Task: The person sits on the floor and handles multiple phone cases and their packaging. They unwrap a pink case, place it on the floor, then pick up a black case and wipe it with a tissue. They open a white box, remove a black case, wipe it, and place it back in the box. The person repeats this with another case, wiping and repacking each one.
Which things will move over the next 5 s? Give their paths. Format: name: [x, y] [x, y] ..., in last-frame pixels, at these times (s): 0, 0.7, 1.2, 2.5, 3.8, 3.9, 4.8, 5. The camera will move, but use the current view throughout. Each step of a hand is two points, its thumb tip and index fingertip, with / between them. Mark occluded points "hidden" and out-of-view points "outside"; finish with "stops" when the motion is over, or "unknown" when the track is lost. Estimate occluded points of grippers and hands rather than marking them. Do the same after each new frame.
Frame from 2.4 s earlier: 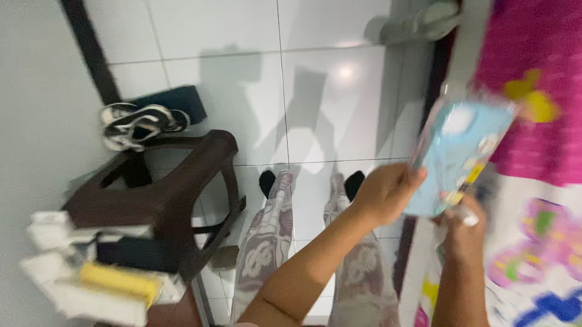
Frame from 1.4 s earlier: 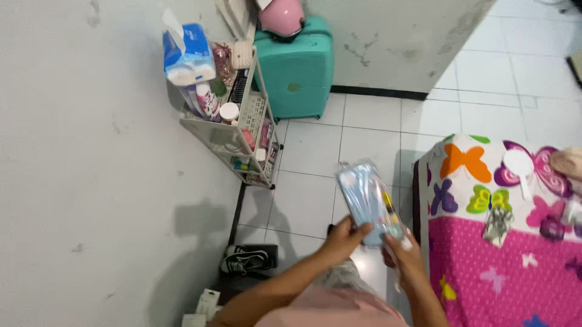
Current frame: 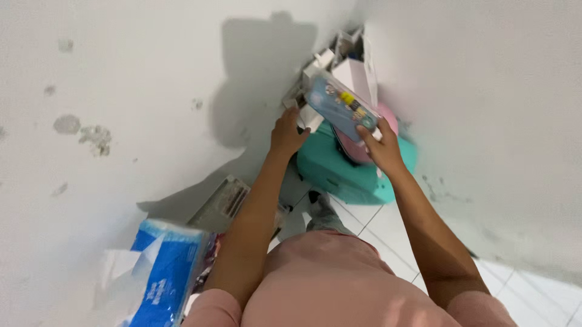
blue phone case in plastic wrap: [342, 108] [317, 92] hidden hidden hidden hidden hidden hidden
crumpled white tissue: [376, 135] [326, 95] hidden [358, 140] outside outside outside outside
left hand: [310, 130]/[299, 107] [315, 125]/[314, 121] [313, 122]/[314, 120] [332, 133]/[329, 122] outside outside outside outside
right hand: [359, 129]/[364, 125] [324, 100]/[326, 87] [317, 117]/[321, 113] [353, 119]/[347, 120] outside outside outside outside

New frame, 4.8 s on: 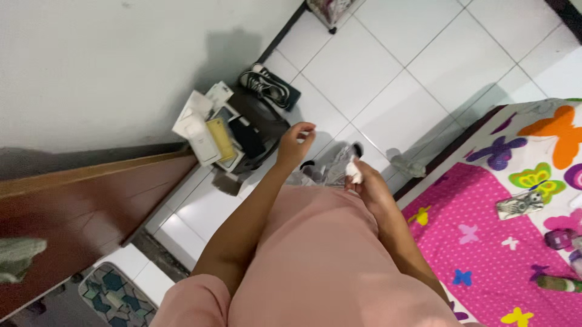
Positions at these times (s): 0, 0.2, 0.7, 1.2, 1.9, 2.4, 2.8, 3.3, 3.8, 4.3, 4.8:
crumpled white tissue: [354, 172] [331, 183] [289, 186] hidden hidden [377, 240] [418, 310] [418, 300] [415, 300] [424, 322] outside
black phone case: [246, 136] [246, 136] [246, 136] [252, 141] [294, 152] [383, 196] [430, 269] [421, 260] [422, 263] [447, 279] [459, 293]
clear phone case: hidden hidden hidden [221, 137] [249, 137] [338, 183] [383, 222] [410, 270] [419, 249] [433, 248] [438, 247]
left hand: [314, 134]/[313, 127] [276, 145]/[275, 141] [232, 168]/[229, 164] [227, 145]/[216, 139] [238, 145]/[248, 145] [307, 185]/[333, 177] [311, 208]/[383, 218] [382, 312]/[406, 232] [412, 288]/[408, 229] [418, 292]/[424, 226] [417, 274]/[423, 224]
right hand: [356, 158]/[350, 166] [332, 171]/[323, 172] [284, 174]/[280, 178] [263, 150]/[272, 148] [293, 171]/[297, 170] [370, 226]/[370, 229] [411, 291]/[415, 292] [409, 286]/[413, 286] [408, 289]/[409, 280] [417, 306]/[431, 307] [432, 315]/[442, 317]

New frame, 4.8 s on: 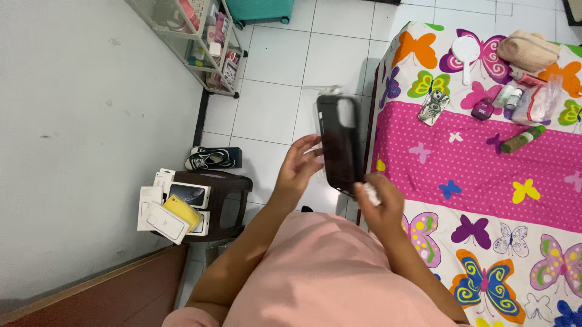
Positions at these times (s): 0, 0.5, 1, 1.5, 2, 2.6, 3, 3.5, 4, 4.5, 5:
crumpled white tissue: [372, 193] [393, 194] [364, 194] [358, 191] [356, 201] [359, 218] [324, 226] [308, 195] [245, 212] [220, 218] [211, 196]
black phone case: [340, 144] [364, 143] [323, 151] [324, 154] [309, 169] [305, 166] [308, 167] [264, 183] [188, 224] [169, 265] [182, 232]
clear phone case: [325, 136] [305, 142] [338, 156] [330, 158] [322, 168] [336, 165] [303, 165] [266, 177] [204, 212] [199, 205] [193, 193]
left hand: [318, 161]/[313, 134] [314, 164]/[314, 135] [318, 168]/[294, 138] [312, 170]/[315, 160] [286, 168]/[327, 156] [287, 185]/[306, 148] [296, 182]/[314, 149] [268, 195]/[287, 170] [189, 225]/[200, 198] [165, 263]/[175, 259] [183, 233]/[188, 234]
right hand: [356, 184]/[363, 180] [380, 181]/[383, 180] [352, 190]/[350, 183] [353, 190]/[351, 178] [341, 196]/[339, 186] [341, 207]/[349, 196] [307, 220]/[301, 203] [291, 195]/[292, 180] [231, 214]/[234, 212] [211, 216]/[212, 208] [206, 198]/[205, 191]

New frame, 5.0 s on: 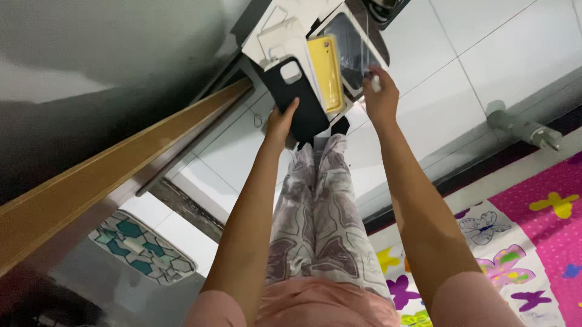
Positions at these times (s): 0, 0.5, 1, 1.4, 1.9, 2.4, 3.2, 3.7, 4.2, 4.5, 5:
crumpled white tissue: [376, 84] [353, 92] [367, 90] [368, 97] [437, 246] [435, 260] [425, 248] outside outside outside outside
black phone case: [295, 98] [280, 135] [254, 169] [249, 175] [292, 244] [305, 181] [324, 97] [326, 103] stops
clear phone case: [356, 55] [352, 56] [355, 58] [344, 69] [423, 277] [440, 301] [421, 277] outside outside outside outside
flat white phone case box: [287, 50] [301, 104] [274, 115] [288, 138] [358, 259] [386, 264] [417, 243] outside outside outside outside
left hand: [295, 100]/[291, 98] [281, 134]/[282, 128] [270, 124]/[287, 130] [275, 126]/[300, 146] [345, 218]/[361, 245] [376, 233]/[382, 251] [365, 115]/[351, 101] outside outside outside outside
right hand: [366, 80]/[371, 66] [343, 89]/[344, 82] [356, 84]/[358, 86] [354, 95]/[365, 85] [426, 242]/[413, 213] [433, 245]/[417, 245] [429, 242]/[421, 240] outside outside outside outside

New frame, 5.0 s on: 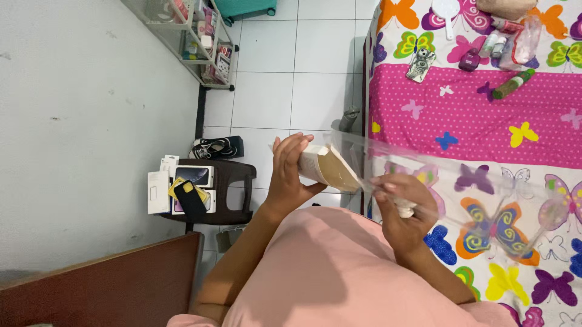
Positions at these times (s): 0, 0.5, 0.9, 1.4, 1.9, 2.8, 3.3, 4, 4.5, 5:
crumpled white tissue: [405, 207] [407, 197] [379, 189] [394, 202] [401, 195] [395, 187] [417, 173] [392, 174] [353, 195] [303, 202]
clear phone case: [441, 191] [447, 173] [413, 148] [406, 176] [419, 165] [405, 165] [393, 161] [355, 170] hidden hidden
flat white phone case box: [320, 165] [324, 170] [323, 175] [318, 169] [319, 171] [314, 167] [304, 165] [307, 169] [300, 170] [260, 183]
left hand: [331, 182]/[307, 144] [332, 192]/[313, 152] [342, 203]/[328, 151] [334, 190]/[317, 157] [338, 198]/[317, 145] [331, 192]/[320, 140] [327, 193]/[322, 144] [331, 196]/[326, 142] [329, 195]/[315, 145] [287, 203]/[263, 171]
right hand: [380, 191]/[389, 186] [388, 182]/[399, 175] [372, 175]/[373, 170] [371, 191]/[371, 184] [378, 184]/[383, 178] [370, 186]/[371, 185] [394, 187]/[399, 155] [367, 185]/[387, 148] [326, 193]/[322, 173] [282, 198]/[277, 181]

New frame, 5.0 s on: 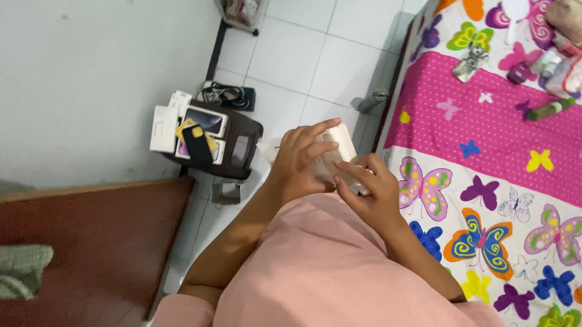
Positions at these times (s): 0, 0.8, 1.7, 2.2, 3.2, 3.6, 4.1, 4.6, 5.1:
crumpled white tissue: [362, 188] [236, 156] [217, 144] [304, 188] hidden hidden hidden [539, 251] [542, 226]
black phone case: [197, 145] [197, 145] [187, 124] [298, 110] [427, 199] [470, 203] [502, 211] [521, 209] [521, 205]
flat white phone case box: [318, 156] [155, 196] [142, 188] [181, 167] [313, 159] [371, 164] [401, 164] [401, 178] [400, 180]
left hand: [339, 183]/[333, 146] [178, 208]/[140, 194] [165, 195]/[127, 181] [199, 197]/[154, 158] [349, 192]/[348, 161] [403, 196]/[417, 173] [434, 194]/[456, 180] [442, 211]/[462, 188] [433, 215]/[456, 190]
right hand: [337, 178]/[338, 160] [228, 160]/[226, 153] [207, 135]/[203, 127] [292, 165]/[306, 115] [373, 190]/[375, 187] [424, 198]/[428, 193] [533, 217]/[563, 220] outside outside

